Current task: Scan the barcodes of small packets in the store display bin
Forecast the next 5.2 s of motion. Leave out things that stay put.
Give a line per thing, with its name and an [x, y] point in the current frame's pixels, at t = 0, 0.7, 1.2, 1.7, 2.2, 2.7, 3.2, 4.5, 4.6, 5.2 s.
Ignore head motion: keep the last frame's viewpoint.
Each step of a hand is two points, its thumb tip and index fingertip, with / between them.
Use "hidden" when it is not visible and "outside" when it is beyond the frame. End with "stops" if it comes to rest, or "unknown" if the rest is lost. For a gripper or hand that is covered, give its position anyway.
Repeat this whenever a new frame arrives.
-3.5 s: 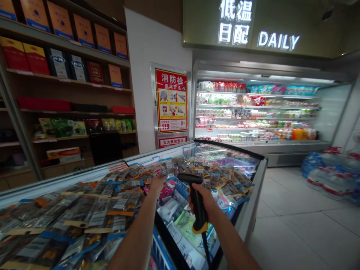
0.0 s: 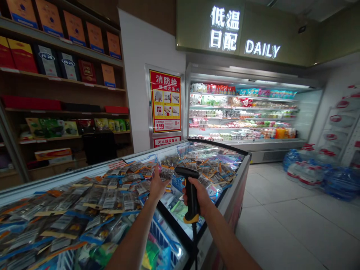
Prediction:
black and yellow barcode scanner: [191, 194] [204, 187] [214, 187] [206, 189] [202, 195] [198, 196] [198, 192] [213, 183] [214, 183] [204, 191]
small clear brown snack packet: [165, 173] [171, 175] [180, 168] hidden hidden hidden hidden hidden hidden hidden
small clear snack packet with orange edge: hidden hidden hidden hidden [153, 184] [162, 177] [166, 175] [180, 169] [182, 168] hidden
left hand: [171, 180]/[159, 165] [176, 178]/[170, 170] [182, 172]/[177, 163] [156, 179]/[151, 170] [158, 192]/[152, 181] [159, 183]/[157, 174] [162, 183]/[163, 174] [182, 176]/[180, 170] [183, 175]/[182, 169] [154, 183]/[152, 175]
right hand: [189, 177]/[185, 185] [204, 173]/[200, 179] [212, 173]/[209, 179] [205, 176]/[202, 182] [200, 179]/[197, 186] [196, 179]/[191, 185] [197, 176]/[192, 183] [212, 170]/[209, 176] [213, 170]/[210, 176] [202, 177]/[199, 183]

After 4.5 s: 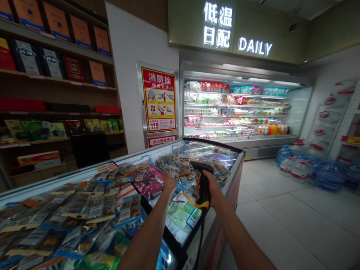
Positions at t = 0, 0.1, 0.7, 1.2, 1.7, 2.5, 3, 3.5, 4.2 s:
black and yellow barcode scanner: [204, 184] [205, 184] [194, 194] [185, 202] [183, 202] [200, 190] [204, 188] [190, 195] [174, 207]
small clear snack packet with white label: hidden hidden hidden [139, 199] [152, 186] [163, 177] hidden hidden hidden
left hand: [174, 178]/[172, 171] [175, 176]/[174, 170] [144, 186]/[142, 178] [141, 211]/[136, 192] [151, 195]/[144, 176] [164, 181]/[162, 175] unknown
right hand: [203, 171]/[200, 177] [204, 171]/[201, 177] [193, 179]/[189, 185] [183, 185]/[179, 193] [181, 183]/[177, 193] [198, 175]/[195, 181] [203, 173]/[199, 179] [188, 179]/[184, 186] [171, 188]/[168, 197]

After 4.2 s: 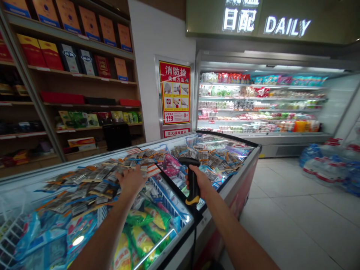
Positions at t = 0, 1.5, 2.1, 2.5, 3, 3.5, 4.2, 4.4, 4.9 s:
black and yellow barcode scanner: [192, 180] [205, 169] [201, 171] [197, 175] [200, 176] [203, 175] [202, 173] [202, 174] [205, 171]
small clear snack packet with orange edge: hidden hidden hidden hidden [165, 170] [171, 169] [172, 163] [173, 163] [170, 157]
left hand: [146, 176]/[138, 168] [184, 165]/[177, 158] [161, 164]/[158, 157] [157, 174]/[153, 172] [164, 175]/[162, 168] [170, 173]/[169, 167] [165, 162]/[165, 162] [168, 164]/[167, 161] [170, 164]/[169, 160]
right hand: [190, 166]/[188, 173] [204, 157]/[201, 162] [199, 159]/[197, 165] [196, 162]/[194, 168] [198, 163]/[196, 170] [201, 162]/[199, 169] [201, 160]/[197, 166] [201, 160]/[197, 166] [204, 158]/[200, 164]

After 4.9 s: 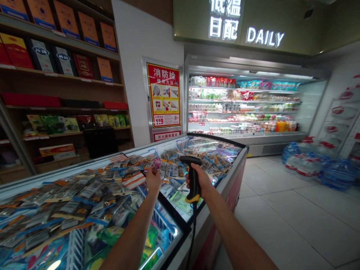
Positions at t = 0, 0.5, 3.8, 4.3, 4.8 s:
black and yellow barcode scanner: [193, 178] [206, 176] [211, 174] [207, 179] [187, 183]
small clear snack packet with orange edge: [157, 164] [178, 165] hidden hidden hidden
left hand: [158, 171]/[156, 167] [179, 169]/[179, 163] [184, 163]/[185, 159] [161, 170]/[163, 165] [125, 202]/[125, 193]
right hand: [192, 164]/[188, 170] [204, 163]/[201, 169] [209, 162]/[207, 168] [206, 166]/[203, 171] [185, 169]/[182, 175]

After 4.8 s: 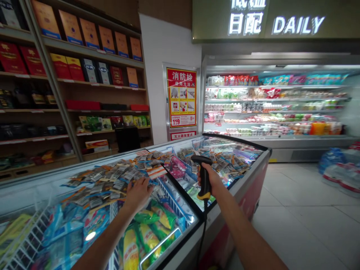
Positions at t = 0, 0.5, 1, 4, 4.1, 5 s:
black and yellow barcode scanner: [204, 176] [208, 175] [215, 173] [207, 175] [207, 175] [211, 173]
small dark snack packet with white label: hidden [166, 175] [167, 166] hidden hidden hidden
small clear snack packet with tan edge: hidden hidden hidden [171, 176] [172, 174] [184, 157]
left hand: [151, 186]/[150, 180] [165, 172]/[164, 168] [168, 171]/[164, 161] [171, 183]/[170, 172] [171, 183]/[170, 171] [186, 164]/[180, 152]
right hand: [202, 163]/[199, 168] [206, 162]/[203, 167] [213, 160]/[211, 166] [205, 162]/[203, 168] [205, 162]/[203, 168] [209, 160]/[206, 165]

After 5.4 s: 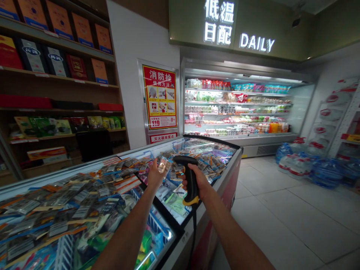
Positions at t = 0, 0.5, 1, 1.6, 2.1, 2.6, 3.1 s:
black and yellow barcode scanner: [190, 179] [198, 173] [212, 172] [191, 179] [174, 186] [171, 189] [178, 183]
small clear snack packet with tan edge: [163, 165] [161, 161] [181, 158] hidden hidden hidden hidden
small clear snack packet with blue edge: hidden hidden hidden hidden hidden [115, 187] [146, 175]
left hand: [165, 171]/[158, 159] [166, 166]/[157, 155] [181, 162]/[180, 154] [142, 176]/[141, 167] [114, 189]/[104, 186] [116, 190]/[115, 182] [145, 180]/[145, 171]
right hand: [189, 165]/[185, 171] [196, 161]/[193, 166] [210, 160]/[208, 166] [189, 166]/[187, 172] [172, 172]/[170, 178] [168, 174]/[166, 182] [176, 168]/[172, 175]

